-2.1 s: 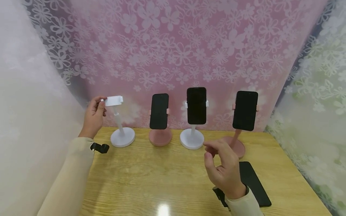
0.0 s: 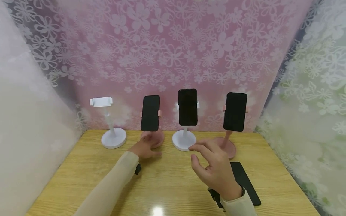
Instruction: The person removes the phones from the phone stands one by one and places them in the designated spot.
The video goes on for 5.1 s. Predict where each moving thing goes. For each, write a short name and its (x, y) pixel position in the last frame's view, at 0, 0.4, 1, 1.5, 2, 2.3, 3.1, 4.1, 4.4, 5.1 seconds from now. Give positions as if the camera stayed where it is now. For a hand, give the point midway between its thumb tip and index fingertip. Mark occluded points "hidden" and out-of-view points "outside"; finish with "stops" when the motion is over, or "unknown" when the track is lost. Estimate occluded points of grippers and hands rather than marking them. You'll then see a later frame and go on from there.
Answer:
pink phone stand: (153, 134) (153, 135) (152, 137) (151, 146) (151, 163) (153, 179) hidden (144, 195) (142, 194) (140, 192)
black smartphone: (151, 113) (151, 113) (151, 115) (150, 123) (152, 137) (156, 149) (171, 182) (163, 173) (162, 171) (159, 171)
left hand: (164, 146) (165, 147) (165, 151) (163, 157) (165, 172) (172, 182) unknown
right hand: (194, 153) (192, 153) (191, 152) (189, 153) (186, 155) (186, 153) (193, 159) (188, 160) (190, 161) (193, 168)

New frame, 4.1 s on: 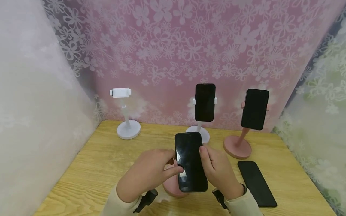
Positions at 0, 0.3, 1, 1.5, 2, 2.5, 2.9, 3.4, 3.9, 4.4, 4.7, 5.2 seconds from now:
right hand: (205, 156) (207, 156) (209, 164) (209, 161) (203, 155) (204, 155) (204, 156) (203, 158) (204, 157) (203, 158) (205, 161) (206, 150)

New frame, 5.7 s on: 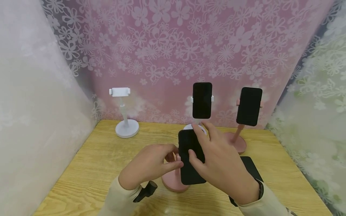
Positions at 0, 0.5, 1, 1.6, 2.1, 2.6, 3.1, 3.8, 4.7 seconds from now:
right hand: (194, 136) (181, 135) (183, 137) (183, 139) (182, 138) (184, 137) (183, 139) (183, 136) (184, 136)

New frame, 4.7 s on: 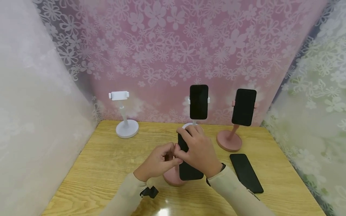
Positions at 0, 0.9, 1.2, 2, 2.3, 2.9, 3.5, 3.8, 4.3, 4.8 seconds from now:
black smartphone: (190, 155) (190, 155) (190, 155) (193, 157) (193, 157) (194, 156) (194, 157) (195, 159) stops
left hand: (182, 159) (182, 158) (185, 155) (188, 156) stops

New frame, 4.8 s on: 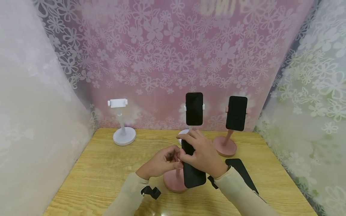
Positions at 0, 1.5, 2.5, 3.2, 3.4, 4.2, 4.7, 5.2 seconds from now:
black smartphone: (193, 163) (194, 165) (191, 182) (215, 198) (218, 195) (215, 188) (217, 181) (223, 176)
right hand: (182, 144) (184, 145) (182, 169) (203, 184) (206, 178) (210, 184) (212, 183) (217, 174)

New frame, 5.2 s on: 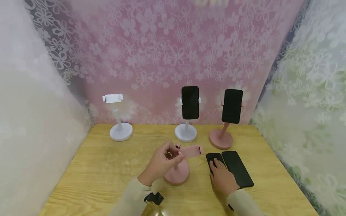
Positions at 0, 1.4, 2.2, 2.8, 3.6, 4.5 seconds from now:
pink phone stand: (178, 166) (177, 165) (160, 130) (156, 123) stops
left hand: (184, 154) (185, 152) (163, 117) (156, 108) (157, 141) (158, 150)
right hand: (213, 167) (203, 148) (204, 148) (196, 148) (198, 129) (196, 113)

